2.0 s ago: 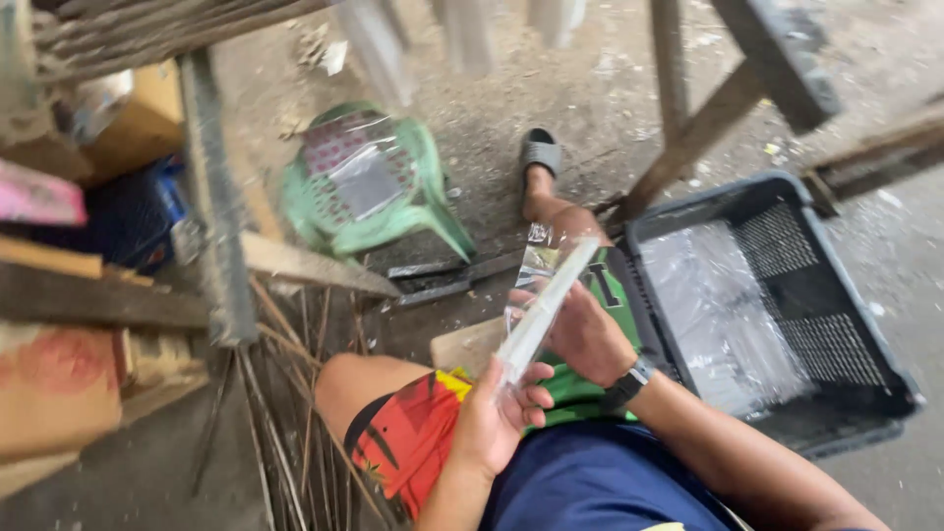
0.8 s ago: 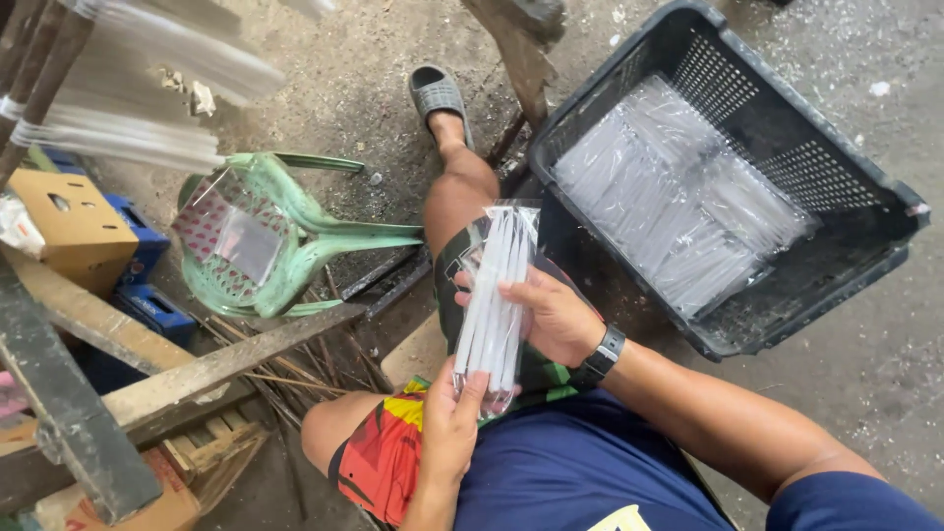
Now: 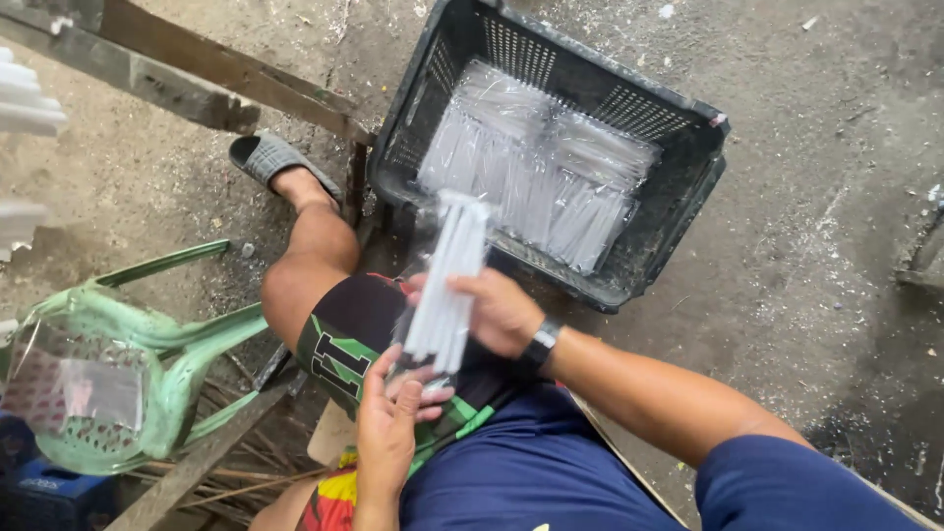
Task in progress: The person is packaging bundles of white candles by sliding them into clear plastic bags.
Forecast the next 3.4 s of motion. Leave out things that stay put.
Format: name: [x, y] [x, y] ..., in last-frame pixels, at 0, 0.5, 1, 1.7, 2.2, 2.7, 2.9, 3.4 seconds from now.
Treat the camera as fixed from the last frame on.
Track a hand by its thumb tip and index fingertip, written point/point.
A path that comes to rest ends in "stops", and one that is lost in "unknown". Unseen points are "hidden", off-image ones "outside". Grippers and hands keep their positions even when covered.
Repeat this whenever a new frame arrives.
clear bag of white candles: [445, 288] [592, 198] [587, 228] hidden hidden hidden hidden hidden
bundle of white candles: hidden hidden hidden hidden outside outside [5, 527] [121, 510]
bundle of white candles: hidden hidden hidden hidden outside [6, 371] [66, 412] [58, 438]
left hand: [408, 383]/[396, 352] [397, 367]/[408, 350] [400, 354]/[415, 342] unknown
right hand: [448, 283]/[427, 268] [587, 189]/[587, 184] [581, 237]/[593, 231] [79, 354]/[36, 341] outside outside outside outside

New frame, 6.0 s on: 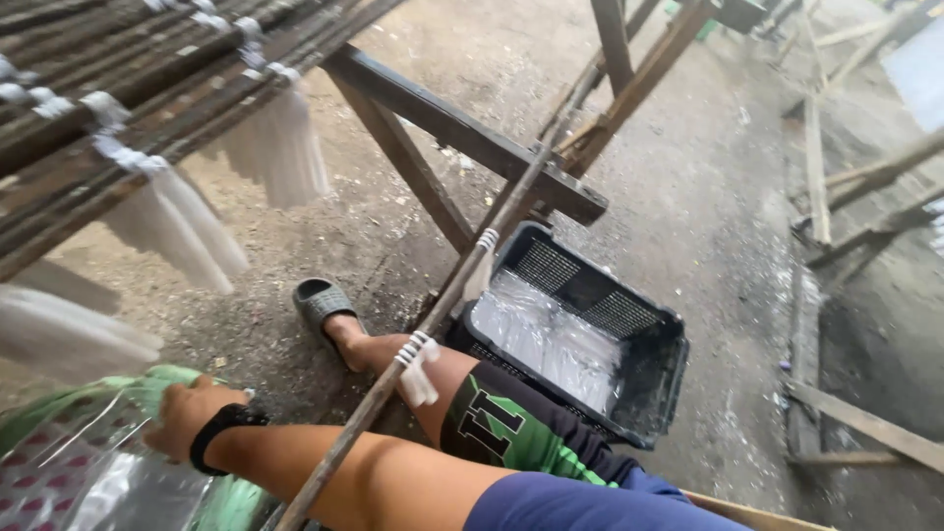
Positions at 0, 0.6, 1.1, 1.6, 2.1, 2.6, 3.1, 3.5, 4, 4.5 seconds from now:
clear plastic bag: hidden [131, 459] [124, 501] [402, 530] outside outside outside outside outside outside
right hand: [152, 431]/[178, 417] [157, 423]/[164, 418] [213, 439]/[215, 453] [411, 449]/[417, 468] [514, 500]/outside outside outside outside [506, 514]/[494, 526] outside

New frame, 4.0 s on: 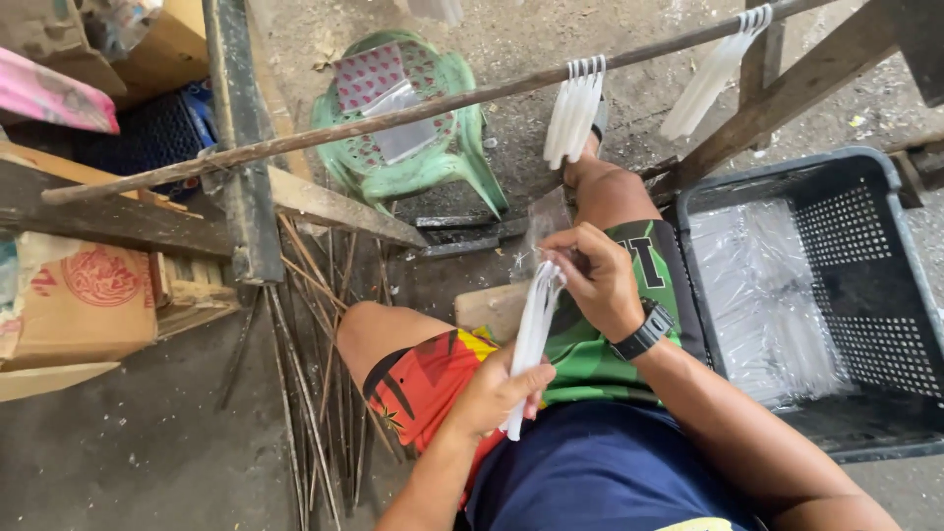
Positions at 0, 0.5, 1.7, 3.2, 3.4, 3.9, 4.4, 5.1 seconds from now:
bundle of white candles: [533, 347] [515, 316] [693, 306] [763, 383] [787, 371] [787, 371] [787, 371] hidden
clear plastic bag: [546, 236] [488, 253] [688, 293] [763, 383] [787, 371] [787, 371] [787, 371] hidden
bundle of white candles: [572, 115] [572, 115] [572, 115] [572, 115] [572, 115] [572, 115] [572, 115] [594, 133]
left hand: [552, 371]/[545, 368] [532, 332]/[536, 331] [613, 343]/[619, 330] [716, 327]/[703, 335] [714, 326]/[701, 336] [716, 323]/[701, 335] [707, 324]/[704, 329] [629, 107]/[616, 106]
right hand: [556, 253]/[541, 250] [495, 314]/[481, 311] [664, 284]/[633, 268] [769, 385]/[785, 393] [750, 373]/[759, 362] [717, 401]/[710, 393] [731, 347]/[729, 340] [653, 44]/outside

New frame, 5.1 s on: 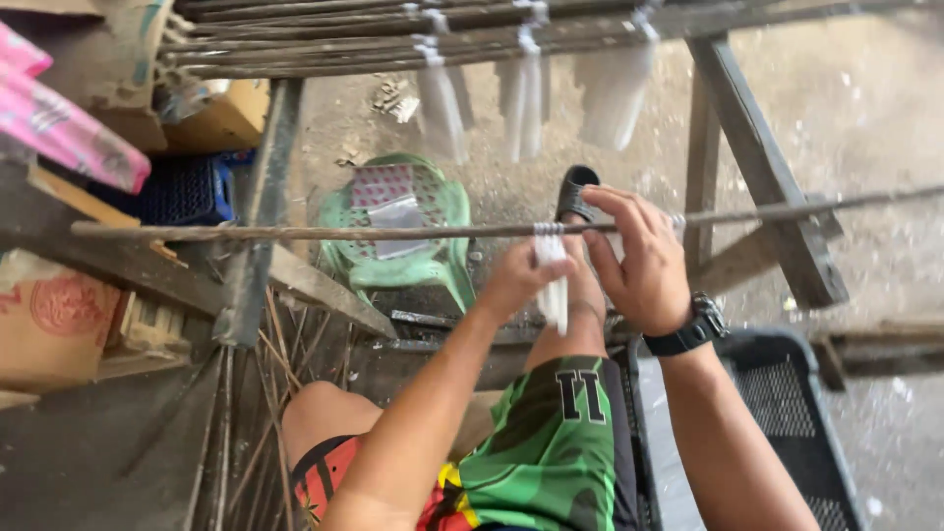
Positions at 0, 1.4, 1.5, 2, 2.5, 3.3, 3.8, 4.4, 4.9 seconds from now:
long wooden rod: [509, 230] [448, 228] [448, 222] [458, 244] [452, 242] [424, 240] [430, 242] [438, 251] [482, 239]
bundle of white candles: [552, 280] [513, 304] [504, 317] [500, 321] [500, 321] [512, 279] [509, 302] [488, 345] [419, 315]
left hand: [577, 269]/[569, 265] [532, 265]/[529, 269] [526, 263]/[526, 278] [529, 270]/[530, 295] [520, 257]/[518, 278] [507, 245]/[511, 261] [524, 268]/[517, 270] [499, 260]/[501, 274] [427, 258]/[427, 263]
right hand: [589, 234]/[584, 203] [562, 234]/[556, 217] [559, 234]/[556, 216] [550, 248]/[525, 230] [542, 247]/[514, 225] [532, 246]/[508, 231] [530, 244]/[510, 230] [531, 255]/[495, 241] [563, 245]/[539, 227]

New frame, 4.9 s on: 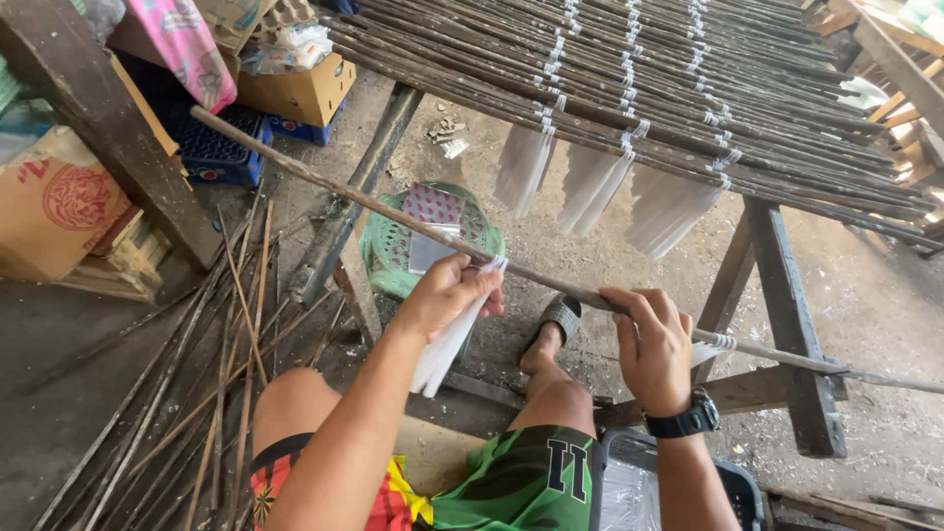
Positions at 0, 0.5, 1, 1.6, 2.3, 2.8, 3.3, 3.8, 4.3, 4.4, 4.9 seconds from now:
long wooden rod: [553, 283] [568, 274] [567, 277] [554, 288] [563, 279] [587, 280] [474, 274] stops
bundle of white candles: [454, 330] [423, 309] [391, 321] [398, 323] [354, 300] [180, 272] [369, 398] [452, 387] [435, 343] [427, 343] [422, 346]
left hand: [504, 281]/[495, 286] [455, 291]/[453, 295] [433, 300]/[426, 305] [431, 274]/[436, 263] [385, 220]/[393, 232] [62, 133]/[112, 159] [342, 286]/[356, 320] [444, 324]/[445, 314] [443, 376]/[442, 381] [442, 356]/[435, 374] [431, 358]/[423, 374]
right hand: [619, 315]/[603, 291] [673, 325]/[660, 301] [673, 326]/[671, 304] [675, 335]/[678, 316] [678, 330]/[682, 312] [682, 322]/[684, 306] [617, 338]/[636, 310] [445, 366]/[439, 364] [423, 320]/[417, 327] [441, 296]/[438, 302] [452, 252]/[464, 256]

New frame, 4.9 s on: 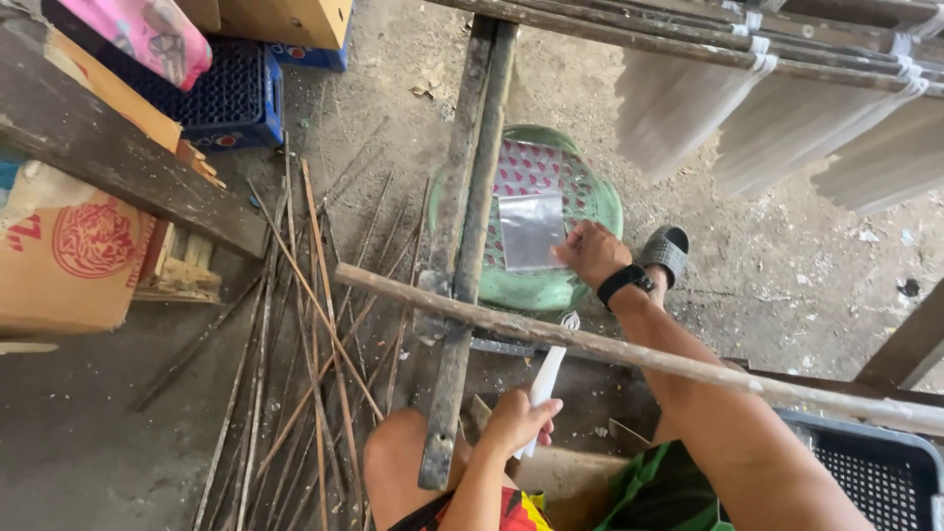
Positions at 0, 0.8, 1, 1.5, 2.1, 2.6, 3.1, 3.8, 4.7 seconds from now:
bundle of white candles: [544, 386] [548, 381] [546, 382] [525, 373] [696, 495] [661, 500] outside outside [622, 496]
clear plastic bag: [531, 230] [545, 186] [551, 174] [655, 294] outside outside [751, 455] [765, 490] [645, 462]
left hand: [559, 404]/[552, 424] [561, 402]/[554, 418] [560, 402]/[553, 422] [544, 386]/[540, 394] outside outside outside outside [628, 503]/[627, 511]
right hand: [557, 246]/[572, 246] [584, 159]/[578, 166] [604, 143]/[595, 148] [680, 291]/[687, 305] [691, 500]/[683, 517] outside [745, 512]/[730, 503] [749, 518]/[734, 504] [656, 483]/[656, 480]

